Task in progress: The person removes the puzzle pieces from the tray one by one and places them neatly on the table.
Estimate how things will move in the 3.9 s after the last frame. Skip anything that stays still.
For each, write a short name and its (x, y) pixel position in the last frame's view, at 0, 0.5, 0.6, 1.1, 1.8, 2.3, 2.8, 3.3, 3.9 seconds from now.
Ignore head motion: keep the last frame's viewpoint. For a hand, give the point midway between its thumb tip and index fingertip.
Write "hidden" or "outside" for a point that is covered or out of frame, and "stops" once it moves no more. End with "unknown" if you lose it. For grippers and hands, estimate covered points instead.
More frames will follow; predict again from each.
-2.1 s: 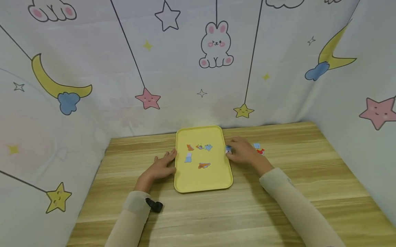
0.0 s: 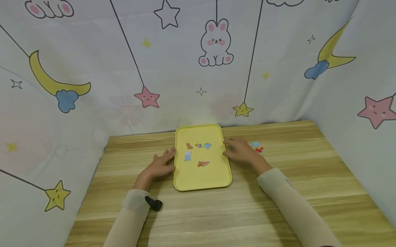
blue and yellow cartoon puzzle piece: (204, 145) (204, 145) (204, 145) (204, 145) (205, 146) (206, 147) (211, 144) (215, 144) (227, 142)
right hand: (220, 147) (210, 146) (209, 146) (204, 146) (203, 151) (204, 149) (208, 147) (213, 147) (224, 143)

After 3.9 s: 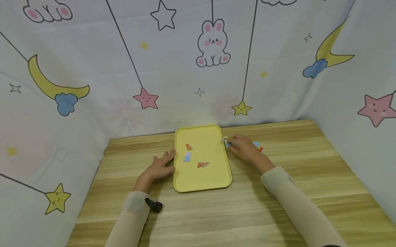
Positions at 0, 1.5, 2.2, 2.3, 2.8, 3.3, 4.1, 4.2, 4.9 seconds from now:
blue and yellow cartoon puzzle piece: (226, 142) (259, 143) (266, 147) (267, 147) hidden hidden (267, 148) stops
right hand: (223, 144) (257, 144) (262, 149) (262, 150) (257, 147) (248, 144) (228, 146) (225, 146) (212, 151)

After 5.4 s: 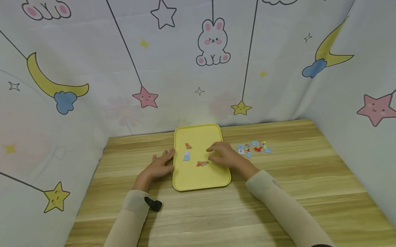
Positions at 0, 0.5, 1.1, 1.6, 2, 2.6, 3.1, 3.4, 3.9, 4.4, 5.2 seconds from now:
long orange puzzle piece: (202, 164) (202, 164) (201, 163) (203, 161) (206, 159) (209, 157) (215, 155) (220, 152) (228, 151) (237, 151) (249, 152)
right hand: (204, 154) (199, 157) (197, 163) (199, 159) (202, 157) (206, 156) (211, 153) (216, 152) (224, 150) (232, 150) (246, 151)

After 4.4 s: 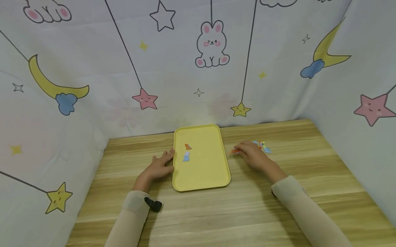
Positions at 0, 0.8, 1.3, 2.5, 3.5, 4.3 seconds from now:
long orange puzzle piece: (236, 152) (248, 153) (255, 154) (256, 155) hidden (257, 157)
right hand: (232, 150) (245, 152) (250, 153) (249, 153) (223, 150) (209, 153)

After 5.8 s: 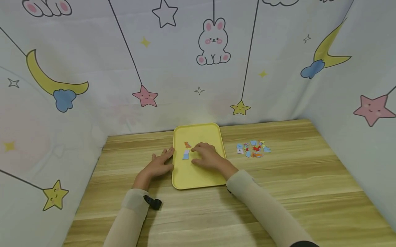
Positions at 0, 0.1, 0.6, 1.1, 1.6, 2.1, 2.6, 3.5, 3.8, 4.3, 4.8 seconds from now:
light blue and white puzzle piece: (186, 155) (186, 155) (186, 155) (185, 157) (186, 160) (187, 160) (189, 162) (198, 161) (202, 159) (210, 158) (215, 157)
right hand: (188, 155) (187, 155) (182, 156) (181, 159) (181, 162) (181, 162) (183, 161) (193, 160) (197, 160) (205, 157) (211, 157)

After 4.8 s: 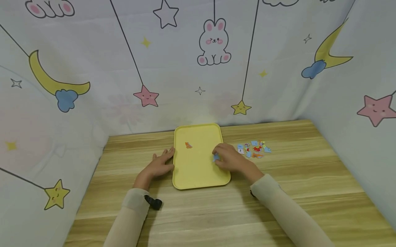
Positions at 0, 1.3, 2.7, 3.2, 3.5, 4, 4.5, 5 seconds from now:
light blue and white puzzle piece: (216, 157) (237, 157) hidden hidden hidden hidden hidden (240, 156)
right hand: (211, 157) (231, 156) (218, 151) (209, 149) (205, 148) (196, 144) (189, 143) (183, 143)

